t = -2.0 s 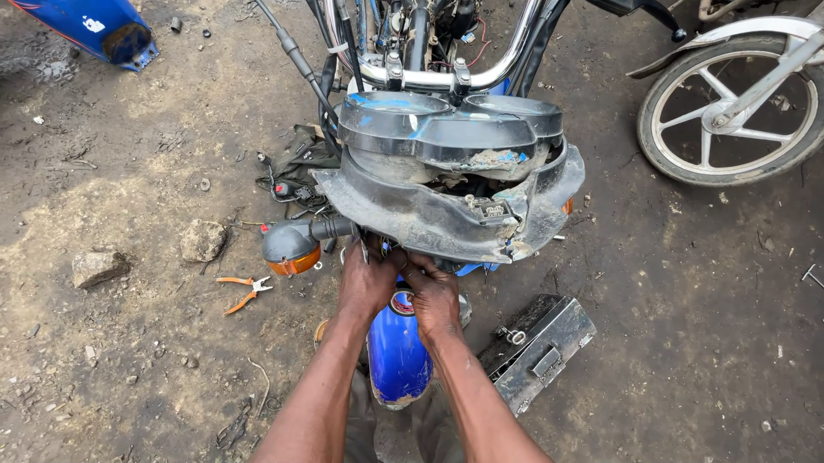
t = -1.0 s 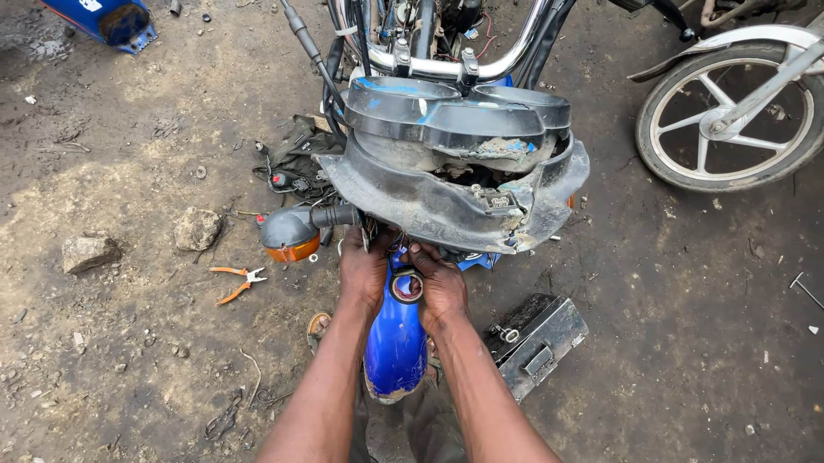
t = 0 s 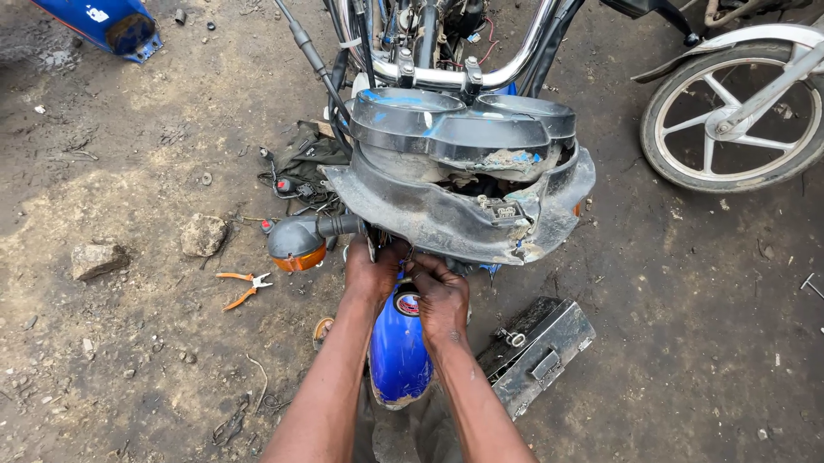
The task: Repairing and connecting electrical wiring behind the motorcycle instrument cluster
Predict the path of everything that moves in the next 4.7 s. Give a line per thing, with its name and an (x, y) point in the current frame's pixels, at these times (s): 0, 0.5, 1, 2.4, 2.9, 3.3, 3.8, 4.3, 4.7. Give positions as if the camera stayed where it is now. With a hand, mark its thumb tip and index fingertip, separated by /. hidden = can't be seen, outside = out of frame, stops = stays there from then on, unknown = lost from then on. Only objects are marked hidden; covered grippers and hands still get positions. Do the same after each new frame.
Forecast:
left hand: (411, 243)/(397, 238) (407, 246)/(398, 239) (407, 246)/(406, 241) (414, 245)/(404, 237) (417, 250)/(407, 240) (403, 240)/(384, 243) (405, 274)/(399, 253) (403, 267)/(395, 250) (399, 265)/(391, 249)
right hand: (402, 267)/(406, 256) (405, 267)/(403, 257) (416, 267)/(411, 261) (431, 259)/(418, 269) (424, 256)/(412, 272) (402, 228)/(399, 250) (389, 233)/(392, 257) (396, 247)/(404, 256) (398, 249)/(405, 257)

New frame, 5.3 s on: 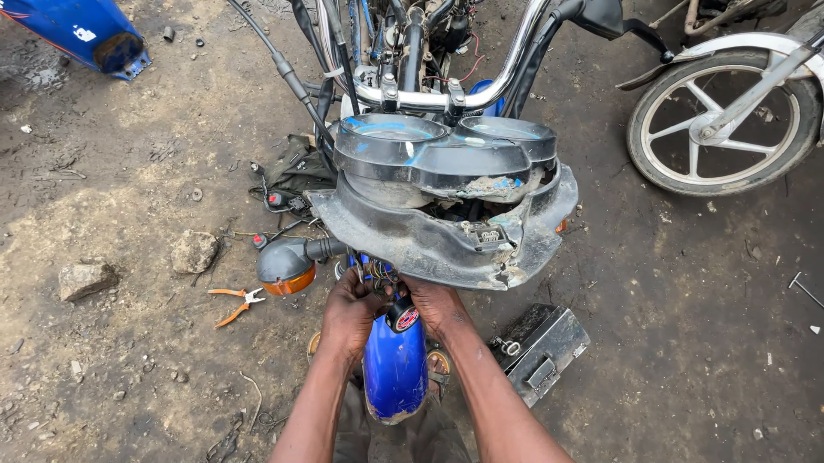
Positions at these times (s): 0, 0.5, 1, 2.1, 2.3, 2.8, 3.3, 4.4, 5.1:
left hand: (398, 286)/(387, 269) (376, 285)/(378, 273) (371, 284)/(369, 273) (349, 267)/(352, 265) (354, 277)/(348, 271) (397, 261)/(390, 252) (390, 269)/(392, 257) (388, 271)/(382, 267) (387, 261)/(380, 259)
right hand: (387, 264)/(393, 272) (392, 262)/(397, 271) (390, 261)/(395, 269) (374, 260)/(378, 270) (377, 261)/(379, 272) (382, 267)/(384, 278) (401, 280)/(393, 297) (403, 273)/(396, 266) (405, 281)/(396, 302)

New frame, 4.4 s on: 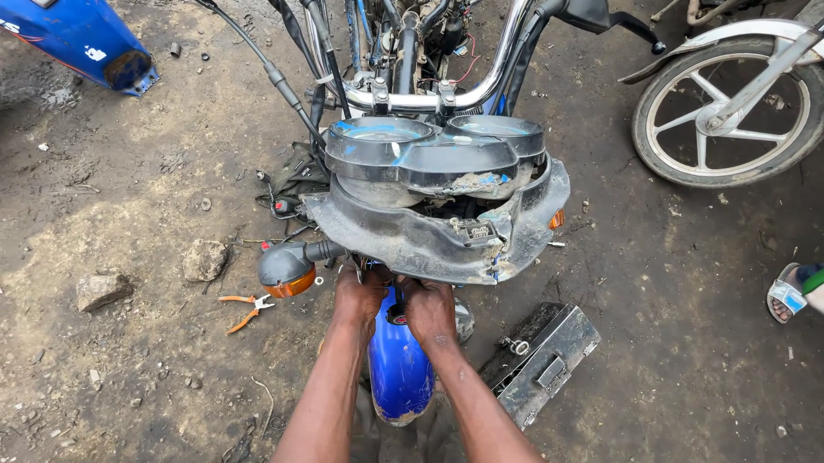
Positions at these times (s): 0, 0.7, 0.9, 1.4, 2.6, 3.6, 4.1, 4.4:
black electrical tape roll: (397, 315) (400, 314) (395, 312) (394, 304) (401, 312) (400, 322) (399, 327) (401, 338)
left hand: (389, 272)/(383, 268) (386, 262)/(380, 260) (382, 269)/(376, 265) (379, 267)/(370, 266) (393, 251)/(393, 249) (391, 249)/(389, 248) (389, 264)/(386, 262) (392, 262)/(388, 261)
right hand: (401, 273)/(395, 267) (405, 281)/(397, 302) (394, 275)/(387, 296) (392, 272)/(388, 290) (399, 276)/(400, 291) (394, 282)/(400, 297) (388, 290)/(398, 305) (394, 293)/(406, 309)

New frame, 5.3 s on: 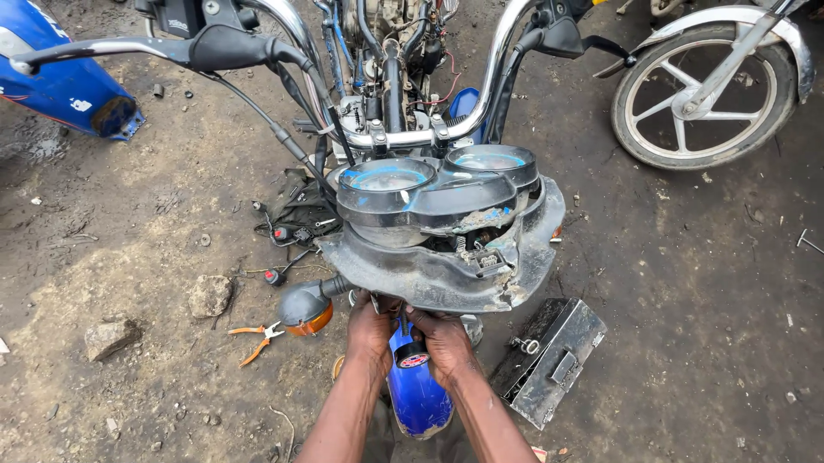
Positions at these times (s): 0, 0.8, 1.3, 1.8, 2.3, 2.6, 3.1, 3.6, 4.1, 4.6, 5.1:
black electrical tape roll: (412, 355) (421, 359) (408, 362) (411, 352) (413, 336) (407, 346) (407, 345) (412, 341) (412, 342) (412, 332) (408, 325)
left hand: (404, 293)/(394, 275) (401, 355)/(399, 345) (390, 347)/(383, 333) (392, 309)/(381, 302) (398, 292)/(383, 290) (397, 297)/(390, 298) (397, 308)/(382, 292) (393, 321)/(392, 299) (385, 298)/(387, 303) (394, 298)/(393, 303) (387, 296)/(388, 300)
right hand: (405, 309)/(410, 300) (432, 314)/(430, 318) (398, 342)/(403, 351) (414, 355)/(423, 360) (415, 309)/(415, 319) (405, 315)/(400, 325) (407, 321)/(399, 327) (412, 321)/(413, 328) (411, 321)/(411, 328) (405, 314)/(406, 322) (397, 303)/(398, 312)

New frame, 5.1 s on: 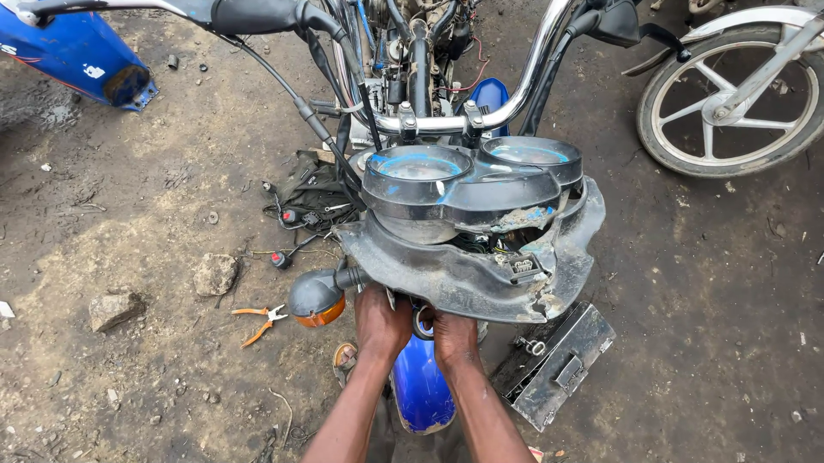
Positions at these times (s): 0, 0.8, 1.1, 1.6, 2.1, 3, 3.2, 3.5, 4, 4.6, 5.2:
left hand: (404, 291)/(404, 296) (408, 285)/(422, 280) (405, 292)/(416, 285) (407, 284)/(412, 286) (402, 280)/(407, 283) (393, 269)/(413, 271) (395, 266)/(412, 266) (403, 266)/(416, 266) (406, 271)/(411, 267) (420, 282)/(415, 271) (414, 304)/(402, 290)
right hand: (415, 300)/(415, 309) (408, 297)/(409, 307) (410, 291)/(411, 301) (416, 291)/(417, 302) (409, 298)/(411, 310) (417, 288)/(419, 300) (418, 287)/(421, 299) (419, 284)/(422, 298) (414, 278)/(417, 292) (414, 281)/(418, 295) (422, 273)/(426, 289)

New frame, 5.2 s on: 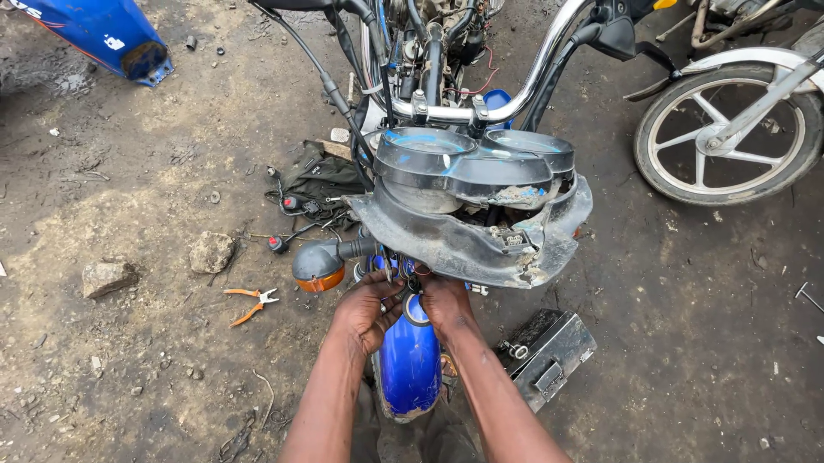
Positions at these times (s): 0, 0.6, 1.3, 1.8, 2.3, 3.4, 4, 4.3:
black electrical tape roll: (417, 310) (421, 312) (422, 309) (413, 308) (416, 311) (421, 307) (406, 330) (409, 330)
left hand: (405, 284)/(395, 271) (411, 288)/(404, 276) (405, 283)/(404, 281) (401, 274)/(391, 267) (416, 272)/(403, 273) (419, 280)/(407, 259) (417, 275)/(401, 281) (417, 279)/(399, 280)
right hand: (416, 255)/(418, 272) (413, 285)/(421, 293) (416, 280)/(421, 286) (406, 272)/(409, 277) (410, 279)/(412, 284) (414, 298)/(414, 298) (419, 296)/(414, 295) (425, 290)/(414, 291)

